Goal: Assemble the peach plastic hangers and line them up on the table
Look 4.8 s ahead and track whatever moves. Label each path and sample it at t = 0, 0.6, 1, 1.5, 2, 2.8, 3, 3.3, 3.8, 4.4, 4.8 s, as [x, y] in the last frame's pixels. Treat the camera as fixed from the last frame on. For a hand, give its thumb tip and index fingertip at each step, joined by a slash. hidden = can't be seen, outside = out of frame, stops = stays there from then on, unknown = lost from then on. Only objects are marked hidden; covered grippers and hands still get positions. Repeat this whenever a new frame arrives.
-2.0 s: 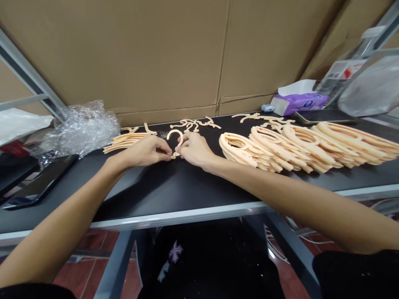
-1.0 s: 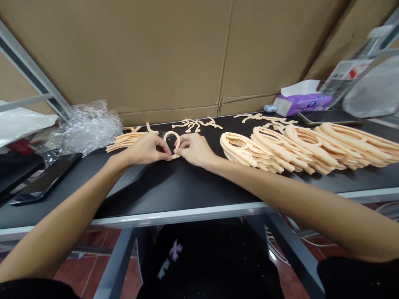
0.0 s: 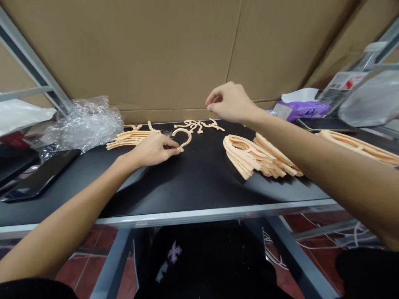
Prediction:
peach plastic hanger with hook: [183, 144] [184, 143] [151, 118] [150, 118] [163, 127] [182, 136] [186, 137] [185, 141] [183, 149] [184, 144] [183, 141]
peach plastic hanger arm bar: hidden hidden hidden hidden [169, 137] [196, 125] [202, 112] [208, 115] [205, 131] stops
left hand: [181, 151]/[179, 154] [181, 152]/[180, 154] [151, 125]/[152, 127] [147, 125]/[150, 126] [165, 136]/[163, 138] [184, 146]/[183, 144] [188, 148]/[186, 146] [187, 150]/[186, 152] [188, 152]/[185, 152] [186, 150]/[184, 153] [183, 146]/[183, 150]
right hand: [210, 109]/[205, 108] [223, 128]/[219, 126] [185, 138]/[178, 139] [150, 151]/[154, 151] [183, 134]/[180, 136] [195, 113]/[196, 118] [188, 128]/[193, 133] [203, 130]/[201, 131] [201, 141]/[197, 142] [200, 142]/[192, 145] [197, 140]/[195, 146]

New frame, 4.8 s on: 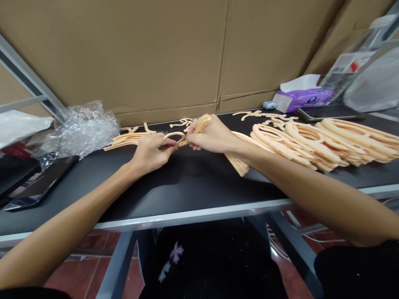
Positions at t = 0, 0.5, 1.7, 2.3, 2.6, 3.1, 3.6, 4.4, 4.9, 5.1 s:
peach plastic hanger with hook: [177, 141] [176, 138] [167, 133] [170, 141] [170, 144] [165, 148] [165, 148] [155, 147] [145, 147] [140, 152]
peach plastic hanger arm bar: [197, 130] [197, 129] [185, 141] [190, 143] [190, 144] [186, 149] [187, 148] [184, 155] [182, 156] [180, 150]
notched peach hanger end piece: hidden hidden hidden hidden hidden hidden hidden [208, 94] [197, 123] [197, 125]
left hand: [177, 147]/[178, 150] [178, 145]/[176, 144] [170, 139]/[163, 136] [166, 145]/[173, 139] [167, 145]/[172, 146] [163, 146]/[169, 150] [172, 143]/[178, 137] [182, 154]/[186, 157] [180, 156]/[180, 159] [180, 150]/[178, 153]
right hand: [191, 140]/[189, 145] [185, 128]/[191, 130] [205, 140]/[200, 147] [218, 121]/[213, 118] [215, 128]/[212, 119] [213, 128]/[214, 118] unknown

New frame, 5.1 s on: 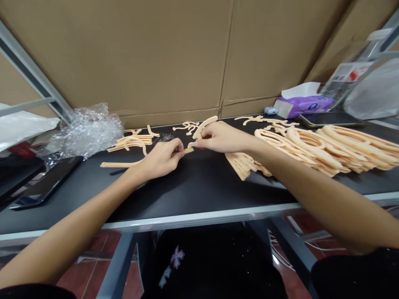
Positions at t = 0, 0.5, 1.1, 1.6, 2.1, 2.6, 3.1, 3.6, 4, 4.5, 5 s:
peach plastic hanger with hook: [145, 154] [141, 154] [140, 155] [141, 154] [136, 151] [142, 153] [144, 153] [140, 156] [146, 153] [149, 151] [149, 150]
peach plastic hanger arm bar: [183, 152] [182, 147] [181, 147] [182, 147] [179, 136] [181, 155] [173, 154] [176, 154] [173, 154] [169, 154] [165, 154]
notched peach hanger end piece: [201, 128] [204, 121] [205, 122] [204, 125] [204, 121] [216, 103] [185, 148] [188, 144] [196, 160] [192, 166] [182, 152]
stack of folded peach hangers: [241, 163] [241, 163] [241, 163] [241, 163] [226, 162] [225, 168] [225, 168] [225, 168] [223, 160] [224, 159] [231, 159]
left hand: [184, 153]/[181, 155] [183, 150]/[176, 152] [183, 149]/[177, 151] [182, 149]/[177, 150] [184, 139]/[175, 143] [188, 154]/[177, 157] [185, 151]/[185, 140] [178, 146]/[183, 146] [181, 154]/[187, 156] [189, 154]/[193, 155] [216, 164]/[214, 163]
right hand: [197, 144]/[206, 149] [195, 141]/[197, 146] [194, 139]/[199, 144] [195, 140]/[201, 147] [196, 139]/[200, 145] [203, 127]/[206, 133] [195, 142]/[187, 147] [191, 145]/[192, 153] [210, 141]/[199, 138] [206, 152]/[219, 137] [216, 145]/[220, 137]

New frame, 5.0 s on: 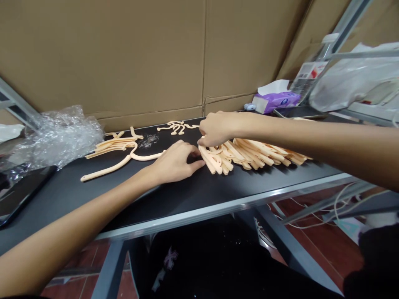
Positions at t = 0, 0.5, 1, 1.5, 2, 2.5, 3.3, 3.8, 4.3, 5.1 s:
peach plastic hanger with hook: [132, 155] [132, 155] [132, 155] [132, 155] [132, 155] [132, 155] [134, 150] [129, 155] [122, 161] [124, 161]
peach plastic hanger arm bar: [148, 157] [148, 157] [148, 157] [148, 157] [148, 157] [148, 157] [152, 157] [163, 155] [164, 159] [166, 160]
notched peach hanger end piece: [167, 154] [169, 152] [169, 152] [169, 152] [169, 152] [169, 152] hidden hidden [176, 145] [178, 157]
stack of folded peach hangers: [215, 156] [216, 156] [217, 156] [217, 156] [218, 154] [223, 152] [225, 158] stops
left hand: [201, 163]/[200, 161] [203, 160]/[200, 153] [200, 158]/[201, 157] [201, 159]/[202, 158] [206, 158]/[204, 154] [212, 155]/[210, 151] [143, 148]/[148, 144] [161, 157]/[162, 158] [161, 161]/[161, 162] [165, 160]/[164, 162]
right hand: [200, 144]/[204, 136] [209, 142]/[209, 140] [214, 143]/[209, 142] [216, 140]/[210, 137] [217, 136]/[214, 134] [221, 139]/[218, 130] [170, 163]/[175, 163] unknown

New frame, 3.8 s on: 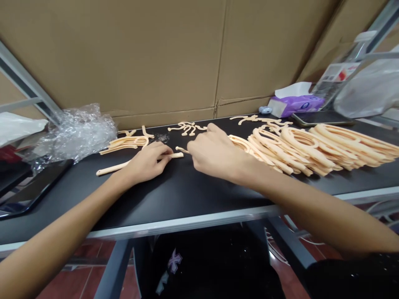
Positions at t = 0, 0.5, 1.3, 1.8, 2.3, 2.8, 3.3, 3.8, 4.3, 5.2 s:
peach plastic hanger with hook: [141, 153] [133, 159] [136, 158] [135, 159] [135, 160] [135, 160] [136, 160] [136, 160] [136, 158] [140, 122]
peach plastic hanger arm bar: [173, 155] [174, 159] [176, 160] [176, 161] [175, 161] [176, 162] [176, 161] [176, 161] [176, 160] [162, 128]
notched peach hanger end piece: hidden [187, 146] [188, 158] [188, 159] [190, 156] [187, 159] [189, 157] [190, 158] [187, 157] [192, 127]
left hand: [171, 157]/[171, 158] [171, 161]/[170, 162] [175, 161]/[173, 163] [175, 161]/[174, 163] [175, 161]/[174, 164] [176, 162]/[175, 164] [176, 161]/[175, 163] [175, 161]/[176, 164] [175, 160]/[173, 163] [167, 150]/[170, 144]

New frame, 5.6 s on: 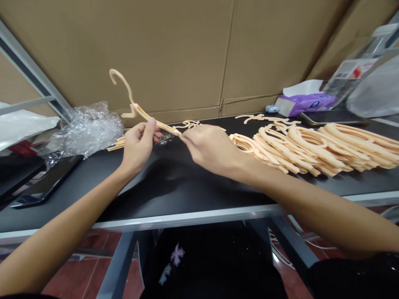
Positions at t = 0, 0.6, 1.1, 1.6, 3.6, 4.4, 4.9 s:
peach plastic hanger with hook: [135, 109] [149, 105] [168, 123] [158, 121] [155, 151] [151, 154] [148, 158]
peach plastic hanger arm bar: [158, 124] [147, 139] [148, 144] hidden [132, 165] [126, 164] [125, 165]
notched peach hanger end piece: [183, 136] [132, 190] [108, 172] [122, 153] [100, 166] [93, 165] [91, 168]
notched peach hanger end piece: hidden hidden hidden hidden [245, 80] [210, 117] [206, 137]
left hand: [156, 118]/[159, 133] [157, 134]/[146, 137] [162, 148]/[146, 149] [185, 144]/[196, 138] [189, 156]/[191, 156] [189, 158]/[185, 161] [187, 159]/[185, 162]
right hand: [189, 140]/[185, 143] [183, 133]/[180, 129] [192, 131]/[191, 135] [191, 141]/[187, 145] [233, 103]/[230, 99] [207, 134]/[201, 102] [207, 145]/[202, 136]

